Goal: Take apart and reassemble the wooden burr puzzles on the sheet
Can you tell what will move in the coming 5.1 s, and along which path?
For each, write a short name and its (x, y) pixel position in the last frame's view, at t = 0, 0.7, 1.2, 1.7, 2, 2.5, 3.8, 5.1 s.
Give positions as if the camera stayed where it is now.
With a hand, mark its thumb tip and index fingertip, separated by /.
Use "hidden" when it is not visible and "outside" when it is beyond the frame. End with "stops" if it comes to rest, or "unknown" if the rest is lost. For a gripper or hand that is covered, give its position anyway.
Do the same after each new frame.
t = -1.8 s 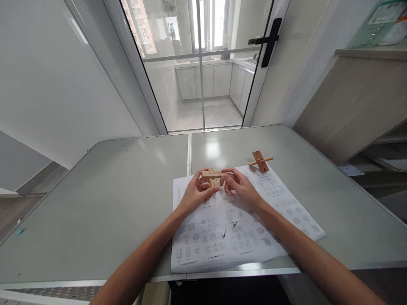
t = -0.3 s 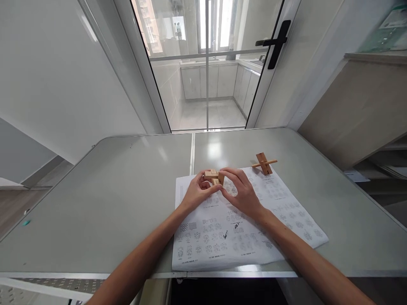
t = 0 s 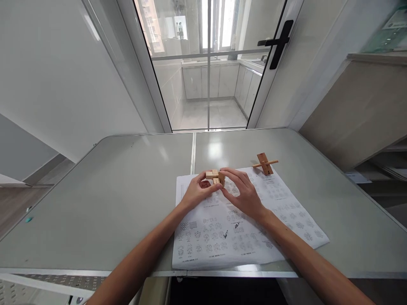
light wooden block burr puzzle: (213, 176) (215, 178) (216, 181) (217, 187) (214, 187) (241, 167) (246, 166) (246, 166)
small light wooden block piece: (221, 179) (220, 177) (219, 181) (220, 187) (218, 186) hidden hidden hidden
left hand: (222, 184)/(219, 176) (223, 188)/(221, 176) (225, 195)/(220, 173) (227, 200)/(221, 176) (224, 197)/(221, 176) (211, 176)/(210, 169) (216, 180)/(217, 186) (204, 180)/(206, 184)
right hand: (224, 186)/(219, 172) (221, 188)/(220, 170) (225, 179)/(220, 181) (226, 182)/(224, 192) (224, 185)/(223, 194) (238, 168)/(242, 168) (227, 176)/(228, 179) (242, 166)/(248, 185)

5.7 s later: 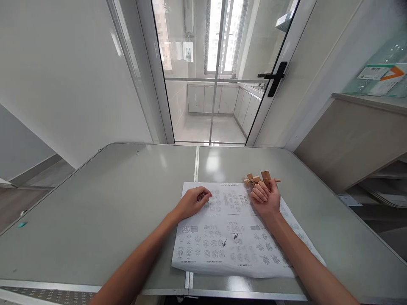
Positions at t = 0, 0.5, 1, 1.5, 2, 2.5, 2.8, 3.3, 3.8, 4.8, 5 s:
flat notched wooden slat, darker: (266, 178) (269, 178) (246, 177) (219, 201) (217, 202) (215, 198) (216, 200) (215, 202) (215, 202) (215, 199) (214, 198)
flat wooden slat with closed slot: (268, 180) (271, 180) (246, 179) (218, 201) stops
flat notched wooden slat: (268, 181) (269, 181) (245, 182) (222, 202) (220, 202) (218, 198) (220, 200) stops
left hand: (211, 195)/(212, 199) (211, 196)/(212, 199) (218, 206)/(217, 198) (221, 224)/(221, 185) (222, 225)/(221, 190) (223, 217)/(217, 185) (223, 220)/(220, 185) (225, 223)/(220, 190) (225, 226)/(221, 188) (223, 221)/(219, 187) (222, 220)/(219, 186)
right hand: (272, 176)/(270, 193) (267, 175)/(267, 185) (238, 187)/(235, 198) (222, 209)/(225, 217) (223, 207)/(225, 212) (230, 196)/(226, 193) (225, 200)/(229, 209) (224, 201)/(230, 211) (226, 199)/(231, 211) stops

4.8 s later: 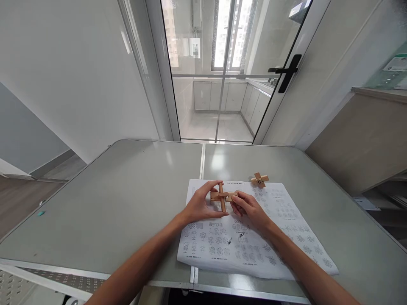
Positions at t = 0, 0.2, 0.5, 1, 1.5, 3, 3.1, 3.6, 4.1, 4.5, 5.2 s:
flat notched wooden slat, darker: (221, 196) (220, 195) (221, 195) (220, 197) (221, 202) (198, 185) (198, 186) (189, 188) stops
flat wooden slat with closed slot: (222, 198) (222, 198) (221, 198) (222, 192) (223, 189) (226, 188) (226, 188) (222, 197) stops
flat notched wooden slat: (226, 198) (227, 199) (227, 197) (229, 196) (228, 192) (229, 187) (228, 188) (225, 197) (224, 199) (226, 196) (230, 193)
left hand: (228, 218)/(225, 184) (227, 217)/(225, 183) (227, 217)/(225, 182) (227, 214)/(228, 195) (227, 210)/(227, 205) (197, 180)/(198, 186) (197, 180)/(197, 185) (219, 213)/(220, 178) (229, 219)/(223, 184) (225, 213)/(223, 185) (223, 211)/(221, 185)
right hand: (232, 196)/(237, 207) (233, 194)/(237, 206) (233, 195)/(237, 207) (234, 193)/(238, 206) (235, 191)/(237, 203) (238, 187)/(238, 198) (238, 187)/(239, 199) (233, 194)/(238, 206) (232, 194)/(235, 205) (235, 191)/(239, 203) (238, 189)/(242, 201)

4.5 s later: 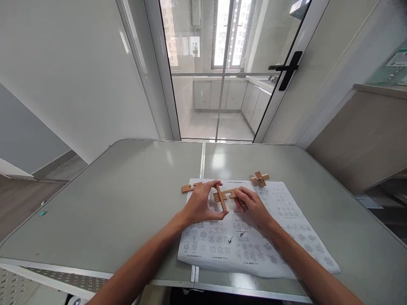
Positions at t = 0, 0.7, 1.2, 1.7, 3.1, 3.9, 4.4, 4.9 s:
flat wooden slat with closed slot: (221, 198) (220, 197) (218, 196) (208, 188) (211, 198) (208, 194) (205, 191) (205, 191)
flat notched wooden slat: (226, 195) (230, 192) (230, 192) (237, 188) (231, 192) (230, 192) (225, 196) (221, 199)
left hand: (225, 213)/(223, 184) (223, 210)/(221, 184) (222, 210)/(221, 184) (213, 201)/(210, 177) (198, 176)/(203, 174) (209, 200)/(214, 183) (201, 197)/(210, 181) (207, 198)/(212, 182)
right hand: (236, 190)/(239, 202) (239, 188)/(242, 200) (239, 188)/(242, 200) (246, 185)/(250, 198) (241, 187)/(244, 199) (239, 187)/(242, 199) (233, 192)/(238, 205) (228, 198)/(229, 200)

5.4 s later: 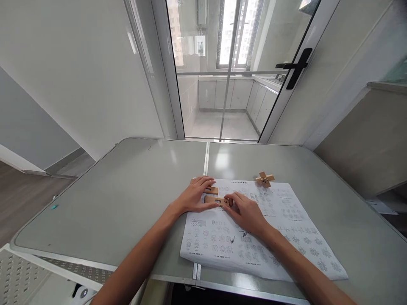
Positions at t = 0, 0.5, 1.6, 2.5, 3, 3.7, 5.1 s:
flat wooden slat with closed slot: (211, 191) (211, 191) (211, 191) (199, 191) stops
flat notched wooden slat: (216, 201) (213, 200) (199, 196) stops
left hand: (219, 207)/(219, 184) (196, 170)/(207, 174) (197, 170)/(207, 175) (186, 166)/(200, 171) (191, 168)/(197, 171) (201, 176)/(203, 177) (204, 178)/(202, 183)
right hand: (225, 205)/(225, 202) (222, 203)/(221, 192) (211, 196)/(212, 194) (203, 203)/(202, 185) (217, 193)/(217, 189) (248, 180)/(249, 172) (244, 184)/(245, 183)

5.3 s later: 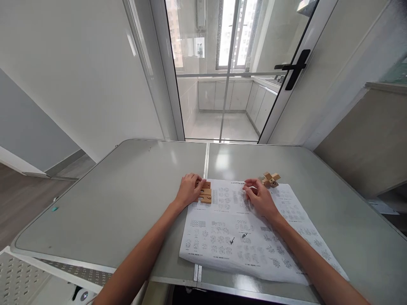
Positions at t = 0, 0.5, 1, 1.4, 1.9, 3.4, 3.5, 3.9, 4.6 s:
flat notched wooden slat, darker: (205, 185) (192, 171) (186, 167) (193, 169) (193, 170) (217, 181) (217, 181) (214, 184) (222, 180)
flat wooden slat with closed slot: (205, 192) (205, 192) (205, 192) (205, 192) (196, 190) (223, 177) (223, 177) (216, 180) (215, 179)
left hand: (205, 179)/(203, 184) (191, 167)/(191, 173) (185, 166)/(186, 169) (190, 167)/(193, 172) (186, 167)/(193, 172) (211, 183)/(215, 182) (211, 182)/(215, 182) stops
right hand: (244, 185)/(245, 184) (243, 185)/(245, 184) (239, 187)/(239, 186) (205, 194)/(204, 188) (200, 192)/(203, 193) (225, 186)/(222, 171) (225, 185)/(224, 170) (220, 189)/(217, 172) (220, 190)/(217, 174)

